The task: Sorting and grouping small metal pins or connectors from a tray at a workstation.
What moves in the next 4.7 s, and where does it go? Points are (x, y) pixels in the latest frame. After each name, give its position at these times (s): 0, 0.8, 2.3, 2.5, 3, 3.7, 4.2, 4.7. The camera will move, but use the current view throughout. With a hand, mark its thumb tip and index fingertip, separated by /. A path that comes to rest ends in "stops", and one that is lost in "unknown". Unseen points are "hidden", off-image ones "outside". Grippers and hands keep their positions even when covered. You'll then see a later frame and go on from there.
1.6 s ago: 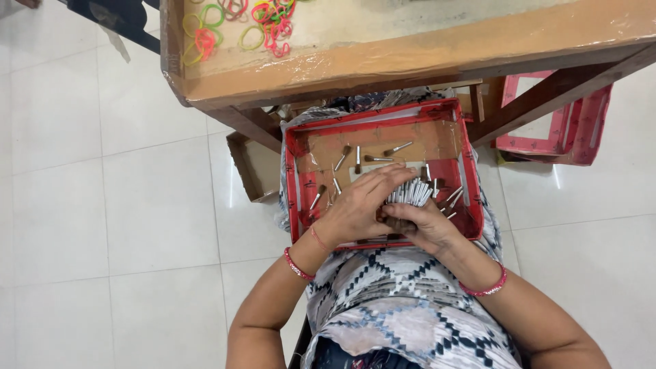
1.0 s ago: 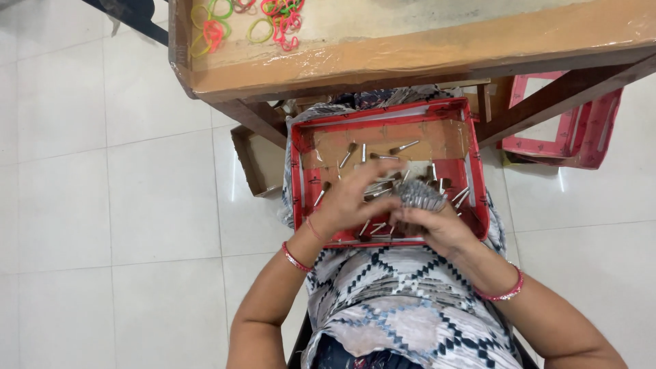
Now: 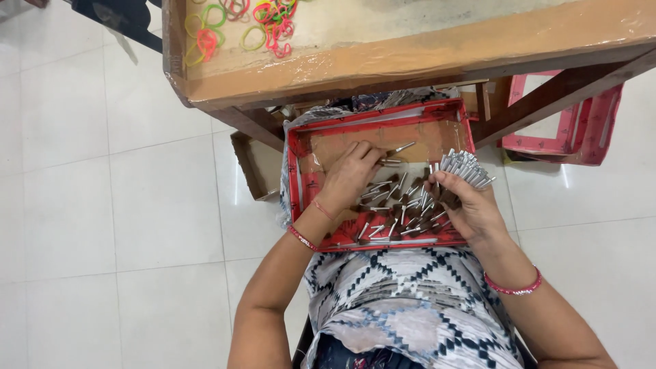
bundle of silver brush heads: (458, 174) (457, 165) (518, 162) (484, 170) (443, 176) (426, 198) (422, 216) (426, 184)
left hand: (377, 166)/(381, 155) (424, 177)/(431, 153) (432, 197)/(431, 187) (424, 175)/(421, 167) (414, 194)/(421, 173) (420, 229)/(446, 172) (419, 240)/(444, 201) (318, 196)/(315, 186)
right hand: (443, 177)/(445, 167) (438, 166)/(440, 155) (495, 168)/(499, 154) (460, 175)/(464, 162) (423, 185)/(423, 168) (411, 204)/(407, 188) (403, 217)/(397, 196) (412, 192)/(410, 184)

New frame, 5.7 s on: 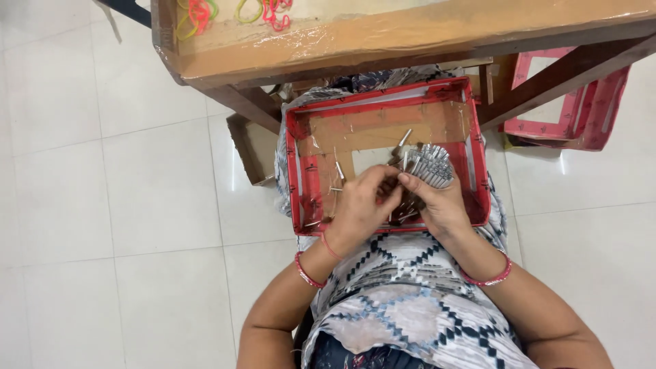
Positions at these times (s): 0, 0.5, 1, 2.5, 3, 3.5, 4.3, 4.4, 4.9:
bundle of silver brush heads: (427, 168) (439, 162) (434, 166) (468, 164) (459, 157) (442, 156) (469, 151) (471, 155) (433, 160)
left hand: (398, 188)/(394, 171) (387, 178)/(390, 170) (391, 157)/(395, 141) (395, 153)/(397, 137) (395, 167)/(397, 152) (409, 175)/(406, 158) (397, 195)/(393, 181) (391, 185)/(386, 173) (401, 182)/(394, 159)
right hand: (408, 178)/(415, 159) (423, 169)/(423, 156) (415, 175)/(411, 160) (447, 169)/(449, 159) (440, 161)/(446, 146) (426, 166)/(425, 151) (451, 161)/(454, 149) (450, 164)/(453, 151) (417, 170)/(418, 157)

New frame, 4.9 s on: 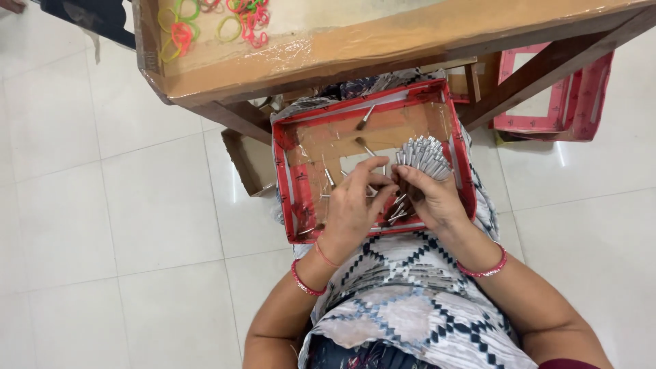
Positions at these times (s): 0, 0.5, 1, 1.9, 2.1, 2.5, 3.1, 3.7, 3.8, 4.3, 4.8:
bundle of silver brush heads: (422, 161) (424, 167) (415, 193) (436, 147) (456, 143) (457, 144) (476, 142) (470, 146) (457, 148) (468, 145) (467, 142)
brown brush head with silver ferrule: hidden hidden hidden hidden hidden hidden hidden (409, 121) (409, 121) (409, 121) (378, 126)
left hand: (390, 184)/(382, 162) (407, 207)/(406, 180) (413, 223)/(438, 179) (395, 163)/(401, 146) (365, 156)/(371, 143) (417, 167)/(425, 141) (403, 157)/(403, 143) (392, 166)/(398, 152) (402, 165)/(409, 144) (386, 171)/(391, 156) (368, 141)/(366, 122)
right hand: (408, 171)/(408, 158) (415, 178)/(407, 169) (396, 204)/(393, 170) (417, 154)/(420, 142) (432, 151)/(437, 140) (429, 154)/(450, 129) (448, 155)/(462, 131) (442, 158)/(457, 136) (431, 159)/(446, 136) (438, 154)/(457, 132) (438, 149)/(456, 128)

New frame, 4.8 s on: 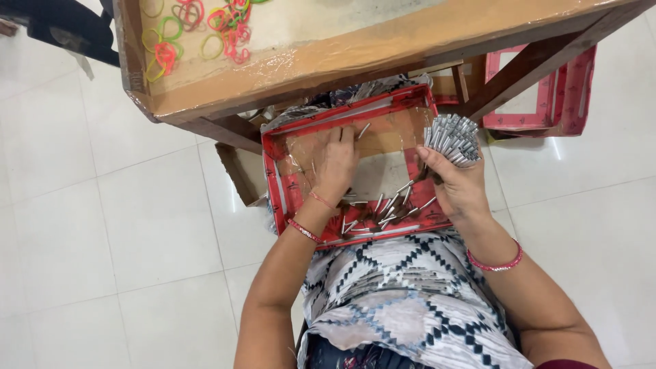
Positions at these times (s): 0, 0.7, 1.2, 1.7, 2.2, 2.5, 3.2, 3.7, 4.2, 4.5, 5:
bundle of silver brush heads: (451, 142) (470, 142) (457, 145) (414, 166) (417, 156) (415, 155) (408, 156) (416, 148) (407, 155) (402, 169) (391, 190)
left hand: (357, 147)/(353, 129) (408, 169)/(413, 151) (401, 212)/(403, 191) (381, 177)/(384, 162) (380, 196)/(380, 184) (374, 178)/(369, 163) (373, 170)/(370, 163) (392, 191)/(383, 181) (384, 190)/(374, 174) (398, 206)/(390, 143) (387, 218)/(410, 172)
right hand: (423, 152)/(440, 130) (446, 151)/(453, 135) (439, 157)/(440, 146) (408, 176)/(403, 166) (401, 166)/(394, 158) (395, 172)/(397, 156) (399, 167)/(397, 152) (403, 160)/(398, 146) (397, 173)/(393, 156) (386, 185)/(385, 159) (377, 199)/(371, 162)

